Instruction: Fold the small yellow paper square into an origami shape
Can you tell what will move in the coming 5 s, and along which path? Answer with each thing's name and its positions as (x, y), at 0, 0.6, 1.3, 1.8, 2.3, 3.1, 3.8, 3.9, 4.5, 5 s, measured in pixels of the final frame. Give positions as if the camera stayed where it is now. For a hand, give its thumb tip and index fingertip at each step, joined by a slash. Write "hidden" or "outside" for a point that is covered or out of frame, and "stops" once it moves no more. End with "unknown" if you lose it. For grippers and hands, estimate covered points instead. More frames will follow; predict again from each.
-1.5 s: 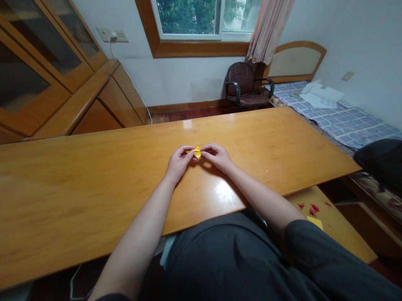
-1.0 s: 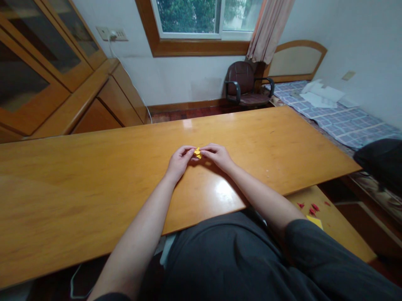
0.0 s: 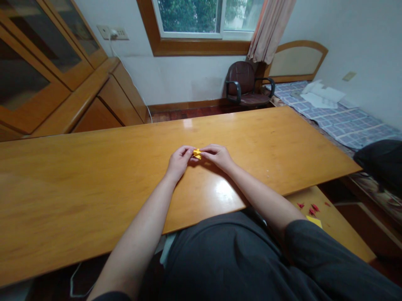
left hand: (194, 149)/(194, 150) (196, 154)/(196, 150) (198, 156)/(198, 155) (199, 157)/(199, 157) (198, 156)/(198, 158) (199, 158)/(200, 158) (195, 156)/(195, 154) stops

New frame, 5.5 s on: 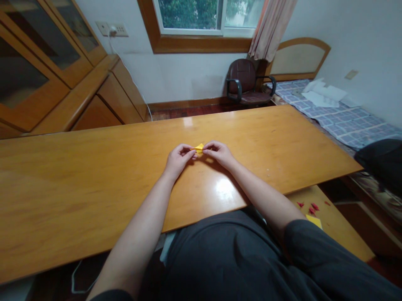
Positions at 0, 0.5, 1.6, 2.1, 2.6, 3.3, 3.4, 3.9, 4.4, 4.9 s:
folded yellow origami paper: (199, 150) (198, 151) (200, 152) (204, 155) (204, 156) (201, 158) stops
left hand: (196, 152)/(192, 150) (195, 152)/(192, 153) (192, 154)/(195, 149) (198, 160)/(204, 156) (199, 159)/(201, 158) (199, 157)/(198, 159) stops
right hand: (203, 152)/(203, 150) (203, 154)/(203, 153) (204, 153)/(204, 151) (206, 152)/(205, 152) (206, 151)/(205, 152) (202, 156)/(202, 156) stops

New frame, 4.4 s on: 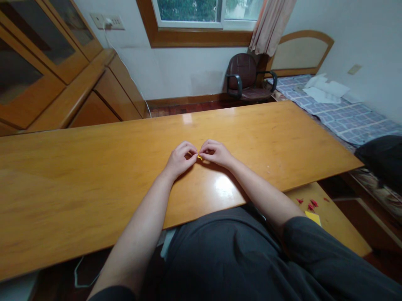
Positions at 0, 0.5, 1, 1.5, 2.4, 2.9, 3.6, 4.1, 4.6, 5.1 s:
folded yellow origami paper: (199, 156) (199, 155) (199, 156) (199, 155) (196, 148) stops
left hand: (197, 154)/(197, 156) (198, 154)/(197, 155) (196, 154)/(196, 155) (196, 154)/(196, 155) (195, 151)/(195, 144) (194, 152)/(194, 145) (194, 153)/(196, 150) stops
right hand: (199, 155)/(200, 156) (201, 154)/(201, 155) (201, 154)/(201, 155) (201, 153)/(202, 155) (200, 154)/(199, 154) (200, 152)/(198, 151) (200, 151)/(199, 149) (200, 152)/(199, 150) (200, 151)/(199, 148) (201, 150)/(200, 147)

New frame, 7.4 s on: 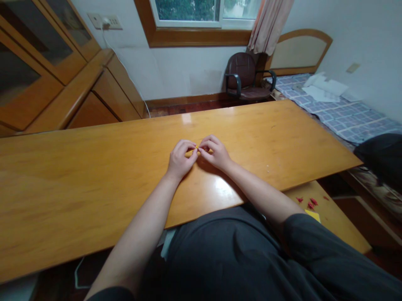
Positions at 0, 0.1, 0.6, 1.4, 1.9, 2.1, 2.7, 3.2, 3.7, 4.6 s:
right hand: (200, 149)/(200, 151) (200, 149)/(200, 150) (201, 148)/(201, 149) (202, 147)/(202, 148) (200, 149)/(200, 150) (200, 149)/(199, 149) (199, 148)/(201, 149) (197, 152)/(198, 147) (199, 149)/(201, 149) (199, 150)/(199, 143)

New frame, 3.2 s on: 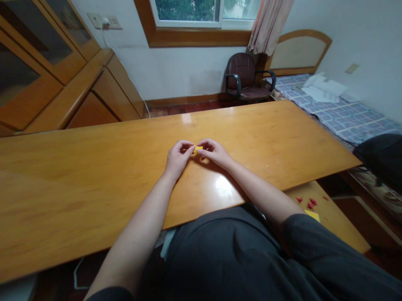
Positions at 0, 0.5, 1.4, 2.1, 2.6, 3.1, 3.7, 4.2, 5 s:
right hand: (197, 152)/(198, 147) (199, 149)/(201, 148) (199, 150)/(199, 143) (199, 150)/(199, 144) (201, 147)/(202, 143) (204, 143)/(206, 141) (201, 147)/(202, 145) stops

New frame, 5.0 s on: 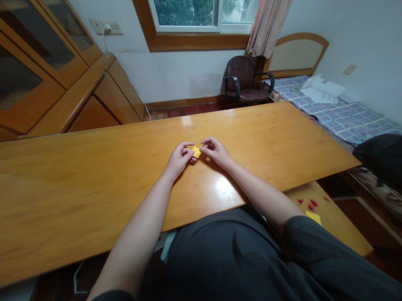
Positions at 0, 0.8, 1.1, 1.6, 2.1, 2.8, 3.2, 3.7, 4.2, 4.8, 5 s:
left hand: (195, 153)/(193, 145) (195, 152)/(194, 147) (194, 152)/(193, 146) (192, 152)/(190, 145) (188, 149)/(187, 144) (199, 155)/(195, 145) (198, 155)/(195, 144) (194, 153)/(191, 142) (194, 154)/(195, 149) (195, 153)/(195, 152) (193, 150)/(192, 150)

